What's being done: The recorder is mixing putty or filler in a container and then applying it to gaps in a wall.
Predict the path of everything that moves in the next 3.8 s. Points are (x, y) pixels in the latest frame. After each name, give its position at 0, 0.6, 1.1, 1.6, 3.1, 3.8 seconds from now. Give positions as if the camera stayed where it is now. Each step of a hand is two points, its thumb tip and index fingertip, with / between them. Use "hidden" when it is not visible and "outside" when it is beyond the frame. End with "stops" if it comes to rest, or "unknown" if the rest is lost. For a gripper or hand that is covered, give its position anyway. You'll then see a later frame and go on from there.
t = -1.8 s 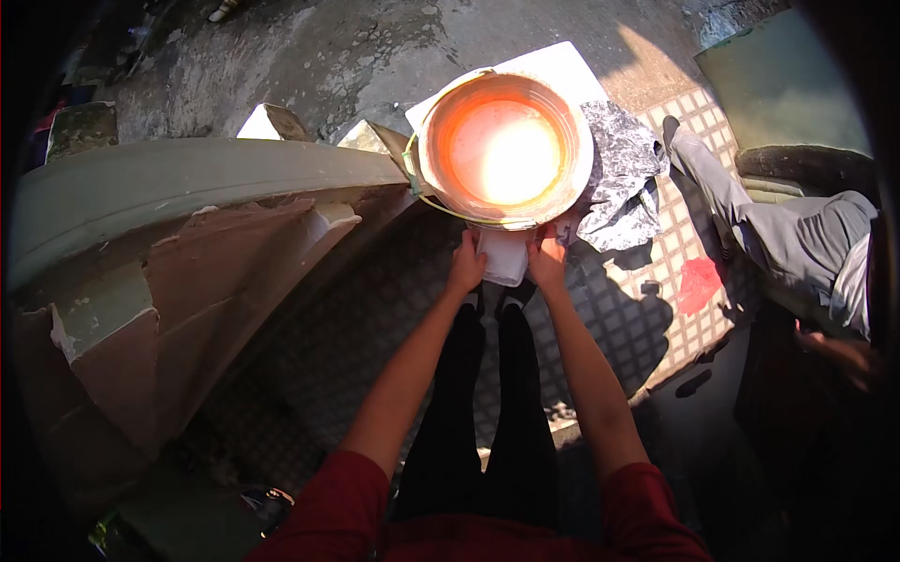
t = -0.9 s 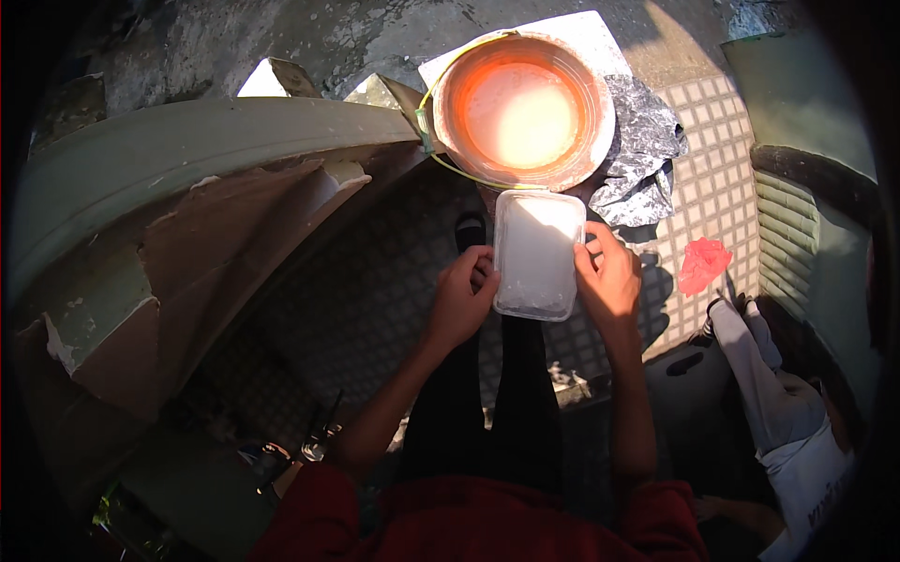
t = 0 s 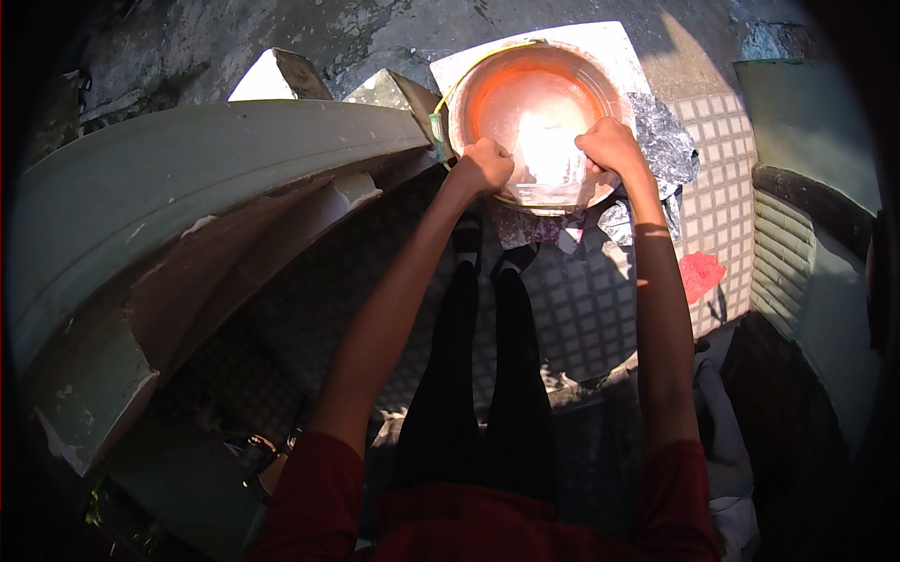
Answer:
left hand: (502, 166)/(502, 168) (509, 157)/(506, 166) (513, 149)/(507, 136) (511, 135)/(507, 132) (507, 129)/(497, 137) (522, 151)/(524, 167)
right hand: (587, 143)/(587, 159) (577, 119)/(582, 127) (547, 138)/(552, 111) (549, 134)/(553, 121) (554, 114)/(557, 123) (571, 117)/(568, 127)

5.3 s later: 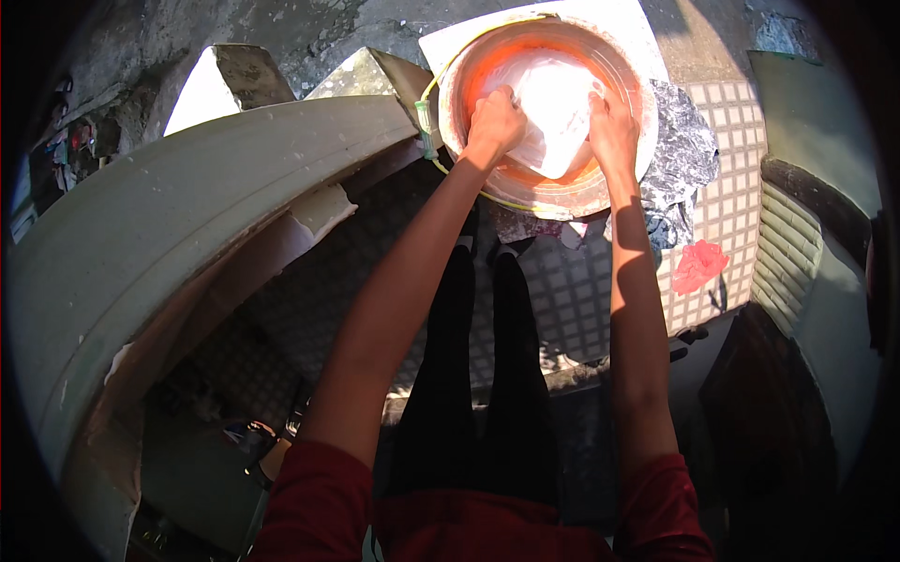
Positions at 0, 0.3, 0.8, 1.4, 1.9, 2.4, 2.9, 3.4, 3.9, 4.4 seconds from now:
clear rectangular plastic container: (553, 121) (552, 120) (557, 150) (546, 185) (546, 184) (559, 178) (556, 165) (568, 153) (577, 143) (566, 133)
left hand: (516, 104)/(507, 103) (520, 96)/(506, 103) (511, 107)/(522, 127) (498, 147)/(515, 151) (501, 147)/(513, 158) (540, 139)/(552, 155) (506, 129)/(518, 144) (530, 117)/(530, 134) (538, 105)/(543, 118) (525, 97)/(531, 114)
right hand: (593, 95)/(592, 88) (594, 96)/(594, 84) (630, 133)/(621, 120) (636, 176)/(643, 166) (608, 162)/(626, 140) (636, 163)/(637, 157) (640, 156)/(636, 152) (689, 177)/(678, 189) (579, 106)/(592, 101) (574, 129)/(589, 101)

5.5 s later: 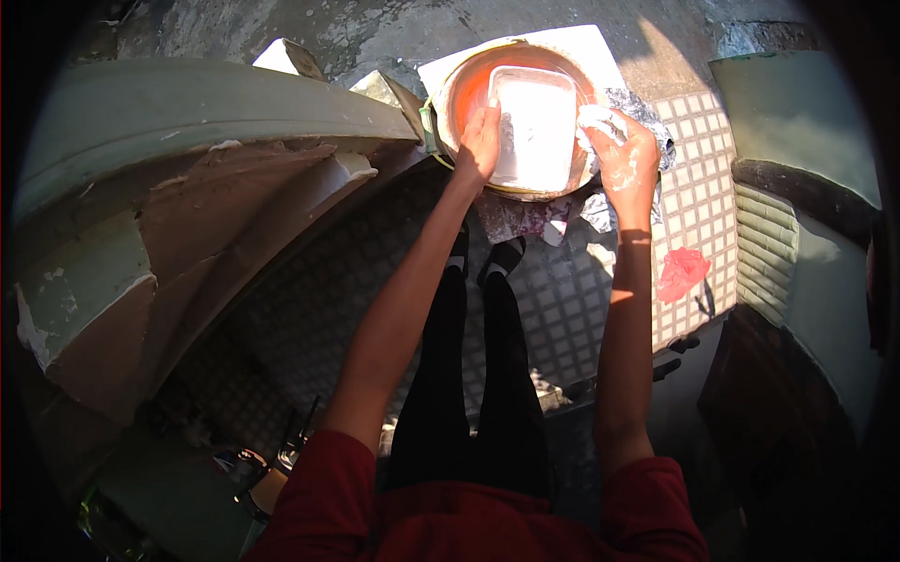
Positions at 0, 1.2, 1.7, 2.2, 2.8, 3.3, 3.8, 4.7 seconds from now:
left hand: (490, 102)/(501, 116) (493, 106)/(507, 119) (491, 105)/(505, 123) (494, 107)/(505, 124) (505, 105)/(516, 121) (495, 102)/(505, 121) (488, 103)/(503, 120) (473, 109)/(494, 119)
right hand: (596, 132)/(602, 117) (596, 174)/(611, 159) (628, 182)/(634, 189) (632, 193)/(638, 187) (572, 128)/(579, 112) (540, 146)/(540, 114) (539, 146)/(535, 115) (530, 139)/(531, 120)

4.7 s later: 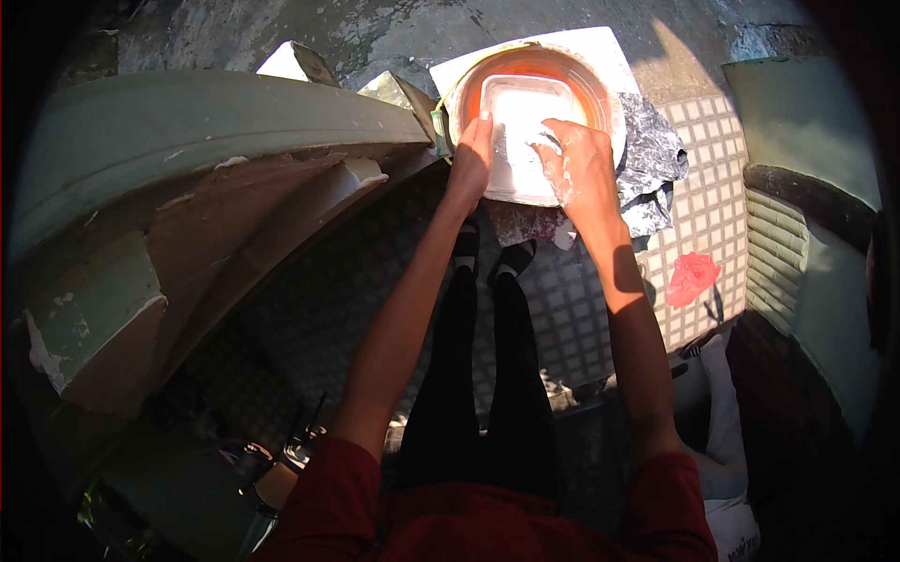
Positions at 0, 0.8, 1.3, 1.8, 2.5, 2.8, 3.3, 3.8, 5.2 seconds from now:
clear rectangular plastic container: (526, 139) (493, 152) (494, 142) (516, 133) (489, 136) (499, 135) (516, 132) stops
left hand: (482, 113)/(503, 123) (445, 130)/(464, 135) (446, 120)/(465, 125) (472, 112)/(489, 115) (442, 117)/(457, 121) unknown
right hand: (540, 146)/(540, 126) (537, 121)/(545, 120) (533, 95)/(537, 115) (522, 128)/(520, 112) (542, 117)/(546, 128) (550, 116)/(540, 123) (539, 89)/(551, 111) (556, 101)/(556, 110) (537, 137)/(535, 127)

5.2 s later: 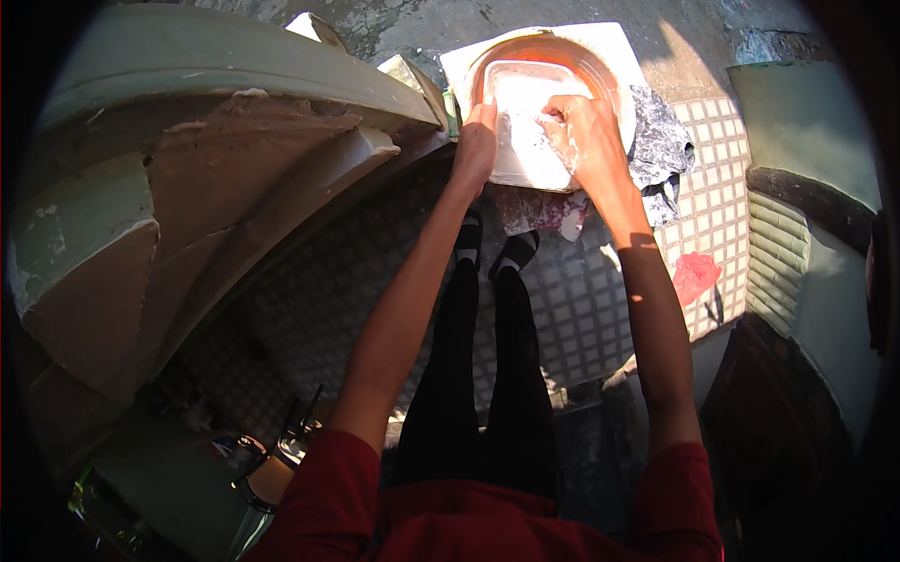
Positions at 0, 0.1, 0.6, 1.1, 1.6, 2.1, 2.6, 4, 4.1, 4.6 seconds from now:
clear rectangular plastic container: (530, 124) (534, 125) (531, 125) (504, 145) (489, 172) (476, 193) (438, 239) (234, 420) (227, 423) (203, 438)
red putty-stained scraper: (534, 211) (534, 211) (534, 211) (534, 211) (534, 211) (548, 240) (502, 460) (189, 484) (185, 480) (179, 472)
left hand: (485, 99)/(498, 108) (487, 99)/(500, 108) (484, 99)/(499, 108) (459, 120)/(476, 124) (442, 152)/(464, 148) (423, 178)/(450, 172) (371, 236)/(404, 213) (234, 441)/(241, 418) (229, 445)/(235, 424) (210, 456)/(214, 439)
right hand: (551, 120)/(549, 111) (558, 119)/(554, 108) (565, 127)/(560, 114) (586, 201)/(592, 195) (557, 212)/(543, 181) (549, 246)/(564, 212) (602, 267)/(620, 245) (189, 453)/(181, 443) (185, 452)/(178, 444) (177, 452)/(174, 448)

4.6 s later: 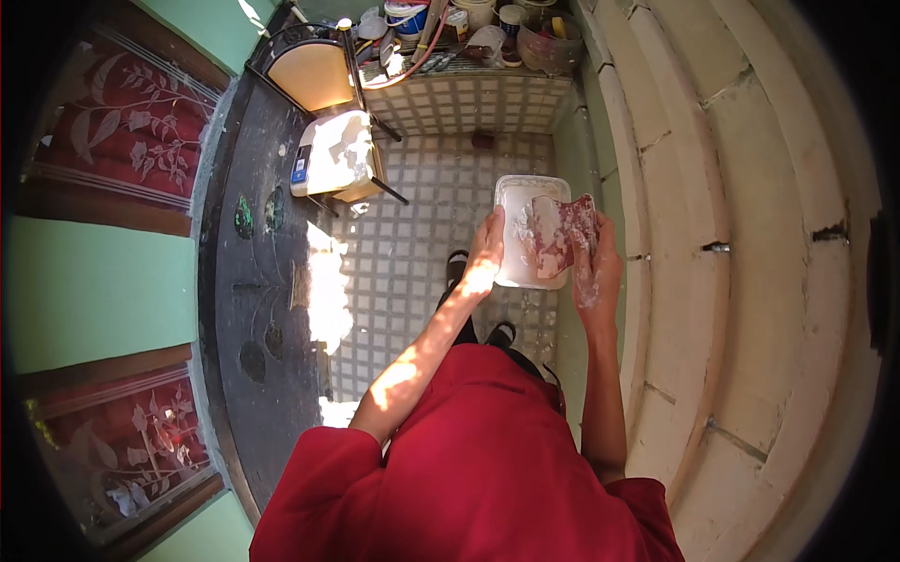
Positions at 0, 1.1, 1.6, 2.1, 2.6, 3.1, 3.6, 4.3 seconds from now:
clear rectangular plastic container: (532, 232) (536, 72) (560, 59) (566, 50) (557, 36) (559, 27) stops
red putty-stained scraper: (565, 233) (543, 13) outside outside outside outside outside outside
left hand: (493, 207)/(503, 211) (508, 49)/(516, 70) (531, 39)/(543, 55) (540, 28)/(552, 46) (533, 17)/(546, 33) (537, 7)/(546, 25) stops
right hand: (583, 234)/(588, 212) (554, 55)/(557, 31) (571, 34)/(573, 13) (595, 31)/(597, 8) (565, 17)/outside (577, 10)/outside (565, 4)/outside (579, 9)/outside

